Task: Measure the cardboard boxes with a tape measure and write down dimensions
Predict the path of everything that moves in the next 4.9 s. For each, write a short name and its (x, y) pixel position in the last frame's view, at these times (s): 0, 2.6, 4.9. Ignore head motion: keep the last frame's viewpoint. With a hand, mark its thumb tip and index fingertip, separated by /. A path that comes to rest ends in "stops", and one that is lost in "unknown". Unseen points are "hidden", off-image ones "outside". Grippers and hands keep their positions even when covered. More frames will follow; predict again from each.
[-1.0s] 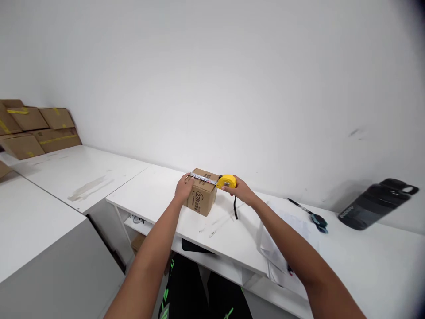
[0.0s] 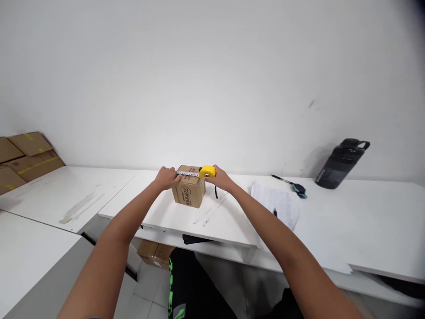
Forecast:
small cardboard box with yellow tape: (189, 188) (193, 181) (191, 183)
red and black pen: (275, 214) (324, 225) hidden
right hand: (204, 179)/(209, 174) (303, 215)/(304, 228) unknown

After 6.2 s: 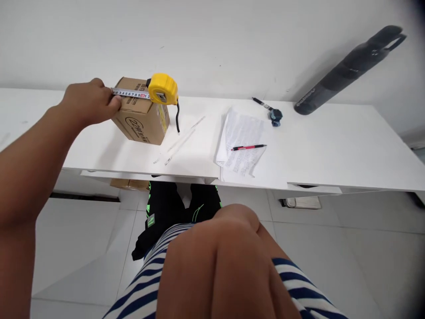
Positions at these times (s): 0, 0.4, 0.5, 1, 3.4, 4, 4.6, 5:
small cardboard box with yellow tape: (141, 113) (139, 111) (140, 112) (137, 117) (128, 118) (119, 109) (145, 138) (147, 147)
yellow tape measure: (163, 90) (159, 87) (159, 87) (160, 94) (138, 69) (192, 157) (188, 172) (105, 105)
left hand: (117, 96)/(109, 96) (117, 93)/(107, 93) (118, 92)/(107, 93) (116, 98)/(108, 101) (118, 113)/(82, 109) (149, 140)/(131, 99) (105, 124)/(115, 134) (109, 131)/(119, 143)

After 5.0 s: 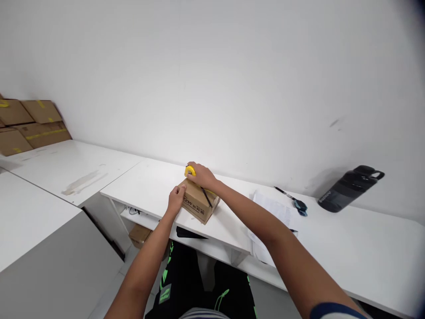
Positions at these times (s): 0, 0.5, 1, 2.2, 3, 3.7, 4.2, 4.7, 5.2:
small cardboard box with yellow tape: (199, 200) (200, 197) (202, 194) (200, 185) stops
yellow tape measure: (191, 171) (218, 191) (233, 203) (254, 248) (294, 284) (287, 282) stops
red and black pen: (293, 230) (293, 230) (293, 230) (293, 230) (323, 237) (320, 241) (319, 242) (320, 242) (320, 245)
left hand: (184, 184)/(183, 192) (185, 186)/(182, 195) (185, 184)/(183, 193) (265, 257)/(265, 243) (296, 295)/(298, 280) (288, 293)/(291, 275) (287, 292)/(288, 273) stops
right hand: (189, 175)/(188, 165) (216, 195)/(210, 185) (232, 207)/(226, 195) (272, 242)/(261, 231) (301, 228)/(295, 231) (295, 229)/(308, 243) (297, 229)/(311, 244) stops

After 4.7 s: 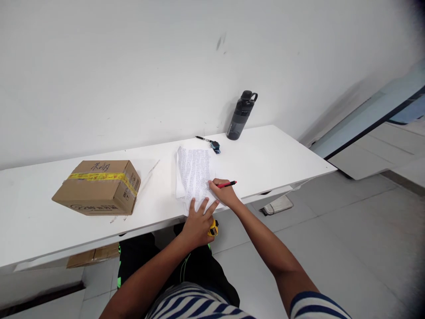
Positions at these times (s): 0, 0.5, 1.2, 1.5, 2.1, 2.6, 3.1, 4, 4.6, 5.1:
small cardboard box with yellow tape: (99, 187) (99, 187) (99, 187) (99, 187) (99, 187) (99, 187) (97, 203) (93, 211) (89, 212) (100, 210)
yellow tape measure: (213, 229) (213, 228) (213, 227) (217, 235) (125, 257) (110, 252) (163, 174) (136, 181) (90, 255) (70, 250)
red and black pen: (224, 184) (225, 186) (226, 183) (217, 186) (190, 183) stops
left hand: (214, 235)/(212, 219) (214, 234)/(213, 219) (215, 235)/(213, 220) (221, 249)/(219, 228) (136, 299)/(117, 229) (46, 269)/(54, 258) (64, 181)/(65, 189) (67, 187)/(70, 197) (63, 175)/(64, 183) (118, 166)/(116, 171)
right hand: (209, 182)/(219, 189) (210, 183)/(220, 190) (210, 182)/(219, 191) (210, 183)/(210, 178) (125, 292)/(123, 242) (117, 254)/(117, 232) (158, 186)/(170, 162) (132, 190)/(141, 170) (75, 272)/(71, 247) (29, 289)/(57, 233)

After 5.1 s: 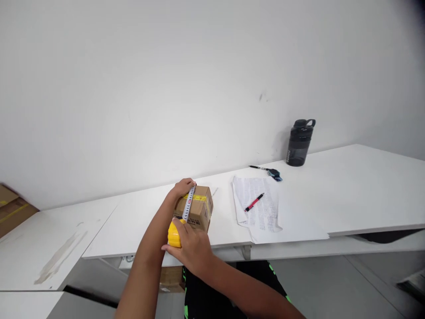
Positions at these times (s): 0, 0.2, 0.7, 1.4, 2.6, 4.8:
small cardboard box with yellow tape: (196, 207) (195, 208) (194, 207) (187, 214) hidden (168, 219)
yellow tape measure: (175, 234) (174, 225) (177, 221) (207, 208) (149, 203) (192, 194)
right hand: (161, 249)/(172, 219) (162, 237)/(173, 214) (166, 230)/(176, 210) (202, 214)/(211, 197) (147, 209)/(146, 195) unknown

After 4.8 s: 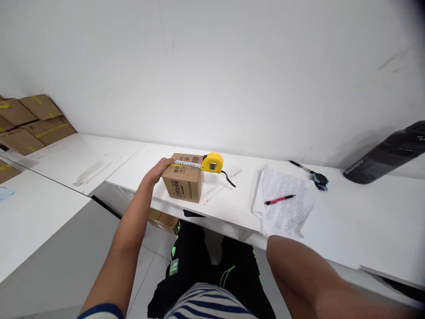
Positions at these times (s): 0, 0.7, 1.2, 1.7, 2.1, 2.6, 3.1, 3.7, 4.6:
small cardboard box with yellow tape: (184, 178) (184, 170) (182, 169) (181, 168) (181, 168) (181, 168) (181, 168) (181, 168) (181, 179)
yellow tape measure: (212, 163) (207, 156) (201, 155) (201, 154) (200, 155) (200, 155) (200, 155) (201, 155) (210, 165)
red and black pen: (280, 199) (292, 189) (341, 218) (340, 219) (342, 219) (343, 220) (345, 220) (341, 218) (277, 191)
left hand: (172, 159)/(172, 164) (178, 154)/(178, 159) (175, 154)/(174, 157) (176, 154)/(175, 156) (175, 154)/(174, 156) (175, 154)/(174, 156) (175, 154)/(174, 156) (176, 155)/(176, 156) (172, 158)/(168, 165)

